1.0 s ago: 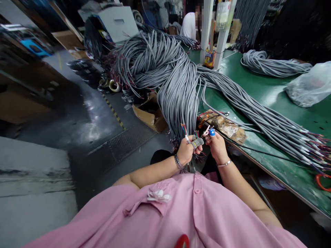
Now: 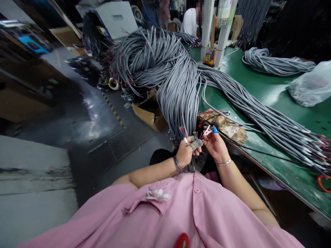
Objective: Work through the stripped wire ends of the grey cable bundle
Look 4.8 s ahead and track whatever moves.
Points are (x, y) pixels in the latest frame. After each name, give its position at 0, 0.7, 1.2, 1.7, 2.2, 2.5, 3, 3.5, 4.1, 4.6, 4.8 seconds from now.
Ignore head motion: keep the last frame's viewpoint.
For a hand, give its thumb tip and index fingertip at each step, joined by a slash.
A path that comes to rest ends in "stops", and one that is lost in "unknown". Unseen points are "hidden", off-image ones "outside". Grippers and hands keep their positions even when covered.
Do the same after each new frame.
grey cable bundle with stripped ends: (182, 105) (182, 106) (181, 106) (181, 106) (180, 106) (178, 107) (172, 121) (174, 124) (178, 124) (175, 119) (172, 117)
left hand: (201, 141)/(200, 146) (203, 140)/(200, 145) (199, 138)/(197, 143) (201, 138)/(198, 142) (198, 141)/(196, 146) (189, 141)/(197, 144) (183, 153)/(185, 153) (192, 162)/(193, 162) (205, 167)/(204, 164) (199, 163)/(195, 162) (194, 157)/(192, 157)
right hand: (215, 129)/(209, 131) (214, 127)/(206, 130) (216, 129)/(210, 131) (211, 129)/(209, 129) (217, 133)/(211, 135) (218, 139)/(214, 141) (213, 151)/(209, 150) (193, 174)/(193, 163) (205, 163)/(205, 160) (194, 159)/(195, 156) (195, 153)/(194, 152)

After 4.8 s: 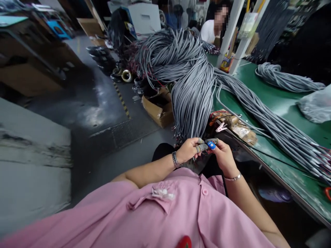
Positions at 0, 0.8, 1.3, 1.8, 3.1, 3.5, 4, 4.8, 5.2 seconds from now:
grey cable bundle with stripped ends: (192, 108) (195, 107) (197, 107) (197, 108) (200, 107) stops
left hand: (208, 148)/(204, 150) (208, 142)/(206, 146) (210, 147)/(207, 150) (210, 147)/(207, 151) (208, 145)/(204, 149) (208, 144)/(205, 148) (206, 142)/(203, 146) stops

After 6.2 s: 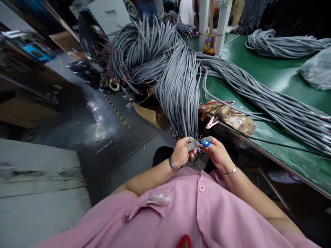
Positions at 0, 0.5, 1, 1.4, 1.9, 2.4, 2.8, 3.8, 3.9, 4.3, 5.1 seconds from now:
grey cable bundle with stripped ends: (181, 105) (182, 105) (182, 106) (181, 102) (181, 97) stops
left hand: (198, 143)/(196, 147) (198, 144)/(195, 148) (198, 144)/(195, 148) (197, 140)/(193, 143) (203, 135)/(200, 138) (207, 136)/(203, 138) (207, 137)/(202, 142) (206, 136)/(202, 141) (206, 137)/(202, 141) (203, 133)/(201, 136) (204, 135)/(201, 139)
right hand: (204, 143)/(204, 142) (208, 139)/(206, 141) (204, 143)/(204, 144) (218, 133)/(211, 136) (219, 121)/(210, 126) (219, 117)/(210, 123) (220, 119)/(210, 124) (221, 119)/(212, 124) (218, 120)/(212, 123) (220, 120)/(211, 125) (221, 119)/(212, 123)

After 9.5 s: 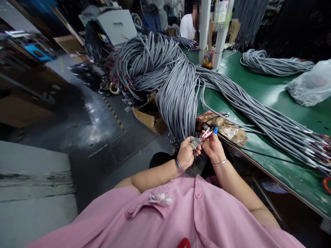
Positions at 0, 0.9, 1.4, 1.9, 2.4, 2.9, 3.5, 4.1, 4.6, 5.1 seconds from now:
left hand: (199, 140)/(198, 142) (199, 141)/(197, 143) (199, 142)/(198, 143) (198, 141)/(196, 143) (198, 141)/(197, 143) (199, 147)/(197, 150) (202, 151)/(199, 155) (203, 154)/(200, 155) (195, 145)/(194, 148) (197, 147)/(195, 150)
right hand: (213, 128)/(207, 132) (214, 128)/(207, 132) (216, 129)/(208, 133) (214, 130)/(208, 133) (214, 130)/(208, 132) (203, 145)/(203, 146) (209, 146)/(206, 148) (200, 147)/(201, 148) (199, 145)/(201, 145) (198, 144)/(198, 145)

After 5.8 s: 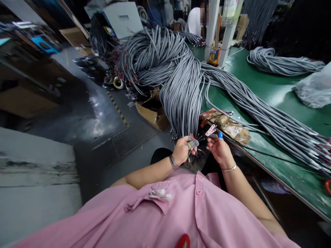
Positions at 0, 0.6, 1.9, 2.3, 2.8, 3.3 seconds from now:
left hand: (197, 142)/(196, 144) (203, 140)/(200, 142) (203, 140)/(201, 142) (200, 141)/(198, 144) (204, 138)/(201, 141) (202, 140)/(200, 143)
right hand: (218, 134)/(210, 137) (218, 127)/(211, 131) (217, 126)/(211, 130) (216, 129)/(211, 131) (218, 128)/(211, 133) (221, 127)/(210, 132)

